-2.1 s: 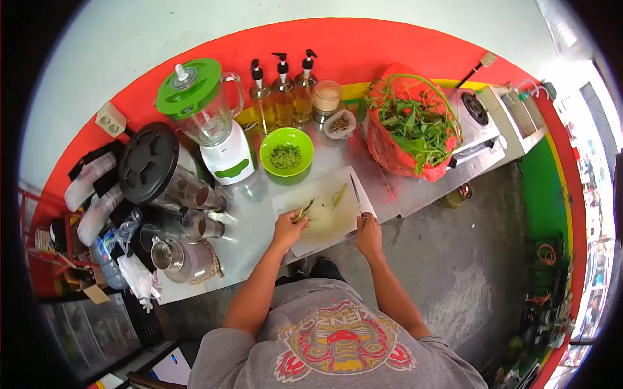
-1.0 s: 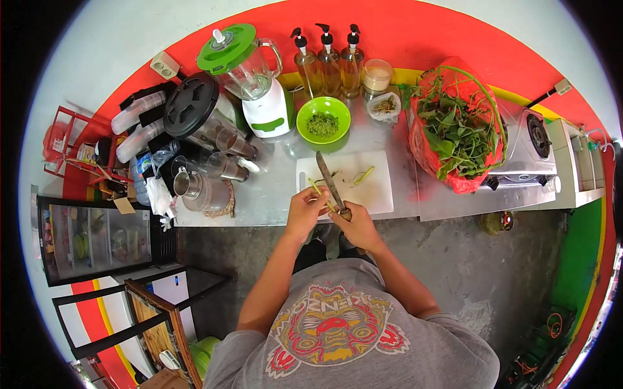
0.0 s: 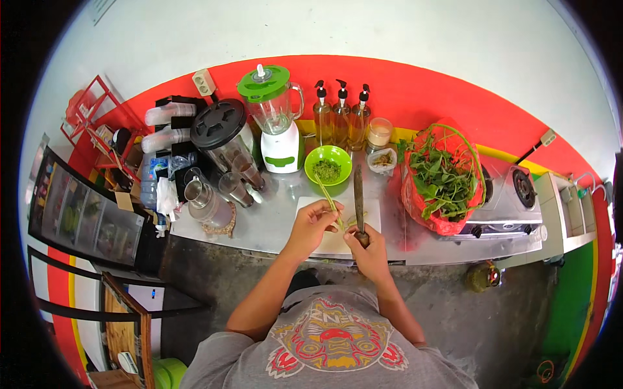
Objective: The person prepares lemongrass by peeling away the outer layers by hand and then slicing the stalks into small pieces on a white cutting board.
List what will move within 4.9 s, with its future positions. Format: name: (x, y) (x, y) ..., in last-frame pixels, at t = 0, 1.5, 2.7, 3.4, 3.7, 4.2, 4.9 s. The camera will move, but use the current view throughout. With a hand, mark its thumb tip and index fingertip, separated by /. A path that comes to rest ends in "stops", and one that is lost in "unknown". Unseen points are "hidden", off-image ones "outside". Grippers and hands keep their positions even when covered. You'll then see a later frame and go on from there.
kitchen knife: (359, 206) (331, 230) (318, 225) (318, 214) (316, 208) (318, 219) (300, 249)
long lemongrass stalk: (330, 201) (326, 202) (330, 214) (327, 209) (325, 215) (323, 237) (307, 243)
left hand: (335, 211)/(342, 206) (336, 225)/(335, 222) (330, 234)/(332, 222) (323, 232)/(327, 225) (319, 232)/(320, 224) (322, 244)/(327, 238) (300, 232)/(310, 234)
right hand: (346, 235)/(349, 235) (341, 248)/(343, 238) (335, 247)/(336, 230) (331, 237)/(333, 221) (329, 230)/(331, 212) (329, 239)/(326, 228) (314, 262)/(309, 241)

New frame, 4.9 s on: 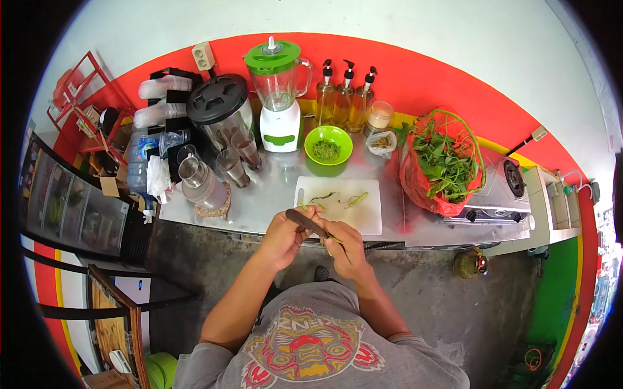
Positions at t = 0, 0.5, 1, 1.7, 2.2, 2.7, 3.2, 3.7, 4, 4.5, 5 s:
kitchen knife: (311, 227) (335, 227) (348, 221) (324, 208) (331, 203) (322, 200) (323, 196) (331, 205) stops
long lemongrass stalk: (317, 220) (330, 205) (344, 202) (316, 190) (324, 188) (322, 191) (329, 203) (334, 206) (338, 210) stops
left hand: (310, 209)/(319, 211) (328, 193)/(333, 196) (343, 189)/(347, 192) (317, 174)/(317, 174) (323, 176)/(328, 177) (322, 177)/(323, 182) (324, 194)/(332, 198) (327, 190)/(334, 201) (333, 201)/(338, 207) (334, 199)/(341, 204) (327, 200)/(336, 207)
right hand: (326, 240)/(320, 218) (344, 245)/(345, 218) (356, 237)/(352, 220) (337, 223)/(325, 219) (338, 218)/(327, 214) (335, 219)/(327, 216) (339, 217)/(330, 219) (345, 230)/(343, 209) (345, 230)/(345, 210) (343, 226)/(345, 204) (344, 230)/(344, 210)

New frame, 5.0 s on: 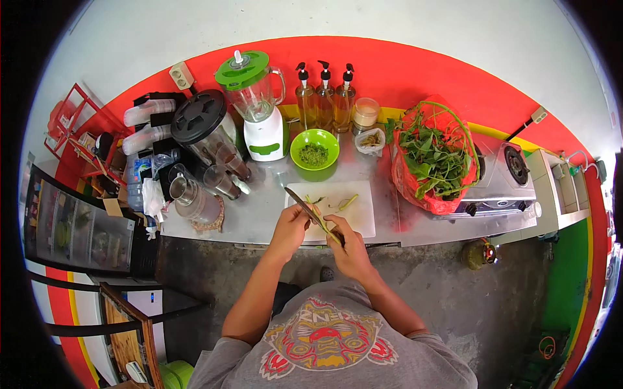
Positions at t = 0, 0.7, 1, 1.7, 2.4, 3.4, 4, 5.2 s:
kitchen knife: (311, 213) (307, 216) (309, 214) (304, 216) (306, 213) (303, 200) (300, 200) (362, 225)
long lemongrass stalk: (321, 220) (316, 219) (316, 220) (314, 221) (317, 218) (311, 201) (305, 209) (291, 203)
left hand: (310, 209)/(320, 215) (307, 210)/(315, 216) (310, 213)/(319, 218) (305, 216)/(315, 215) (320, 229)/(322, 226) (311, 219)/(310, 218) (303, 221)/(306, 224) (307, 215)/(300, 209)
right hand: (330, 238)/(328, 218) (327, 240)/(325, 222) (325, 238)/(325, 222) (320, 242)/(323, 221) (325, 234)/(322, 220) (316, 231)/(321, 209) (310, 227)/(302, 222) (362, 239)/(359, 246)

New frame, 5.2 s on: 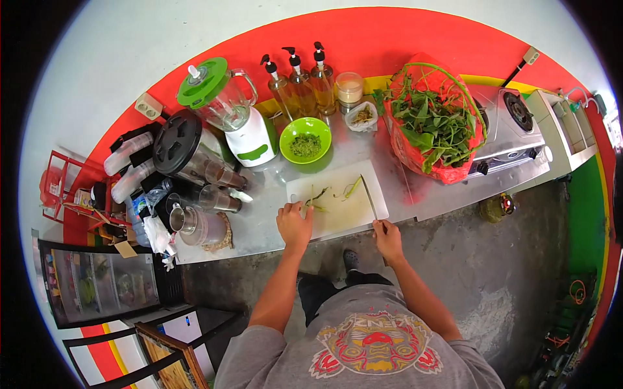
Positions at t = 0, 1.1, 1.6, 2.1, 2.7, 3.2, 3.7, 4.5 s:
kitchen knife: (372, 207) (348, 198) (339, 205) (355, 202) (357, 202) (362, 197) (347, 193) (312, 215)
short lemongrass stalk: (352, 188) (336, 189) (329, 193) (336, 197) (341, 200) (348, 200) (332, 196) (323, 198)
left hand: (312, 210)/(304, 206) (338, 200)/(343, 198) (329, 202)/(333, 197) (340, 203)/(346, 201) (343, 205)/(350, 203) (356, 209)/(360, 204) (331, 195)/(333, 189) (318, 202)/(320, 184)
right hand: (375, 222)/(373, 229) (354, 215)/(357, 233) (347, 222)/(350, 240) (360, 219)/(361, 237) (364, 220)/(360, 238) (366, 216)/(364, 235) (356, 213)/(356, 232) (329, 226)/(339, 222)

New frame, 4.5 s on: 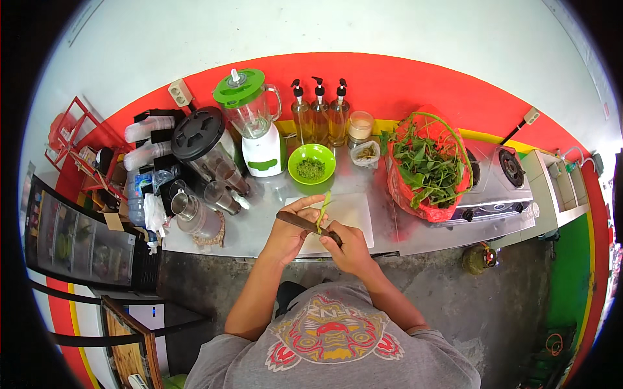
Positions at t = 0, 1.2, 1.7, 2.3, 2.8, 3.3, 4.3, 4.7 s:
kitchen knife: (309, 226) (310, 220) (300, 215) (304, 212) (300, 210) (313, 217) (306, 207) (285, 236)
short lemongrass stalk: (322, 212) (321, 211) (313, 210) (317, 224) (306, 233) (291, 229) (300, 224) (281, 218)
left hand: (318, 213)/(322, 200) (318, 227)/(319, 218) (311, 229)/(311, 223) (314, 236)/(317, 231) (306, 242)/(308, 243) (289, 243)/(293, 239) (303, 235)/(306, 236) (287, 227)/(291, 227)
right hand: (322, 238)/(331, 237) (326, 234)/(331, 234) (319, 231)/(321, 227) (323, 229)/(320, 209) (314, 222)/(311, 212) (323, 224)/(330, 234) (305, 230)/(309, 230) (303, 248)/(304, 240)

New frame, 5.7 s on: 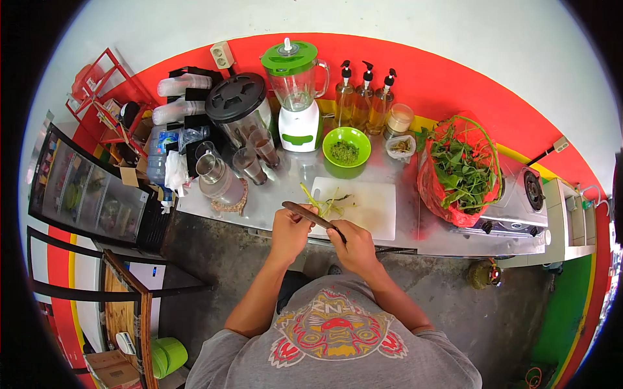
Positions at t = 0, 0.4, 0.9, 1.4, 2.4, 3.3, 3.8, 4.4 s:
kitchen knife: (312, 217) (315, 215) (320, 211) (323, 205) (329, 206) (334, 204) (376, 216) (335, 215)
short lemongrass stalk: (311, 197) (312, 196) (320, 197) (333, 202) (341, 215) (342, 219) (314, 227) (299, 243)
dark lemongrass peel strip: (342, 197) (342, 197) (342, 197) (342, 197) (342, 197) (342, 197) (342, 197) (328, 196)
left hand: (316, 210)/(318, 212) (315, 208)/(317, 215) (324, 208)/(324, 212) (333, 213)/(337, 213) (334, 224)/(343, 220) (340, 226)/(336, 238) (313, 234)/(315, 245) (298, 248)/(301, 252)
right hand: (329, 232)/(333, 226) (331, 231)/(335, 228) (335, 227)/(340, 223) (340, 224)/(343, 219) (341, 225)/(341, 201) (349, 224)/(350, 203) (364, 233)/(377, 217) (332, 241)/(340, 219)

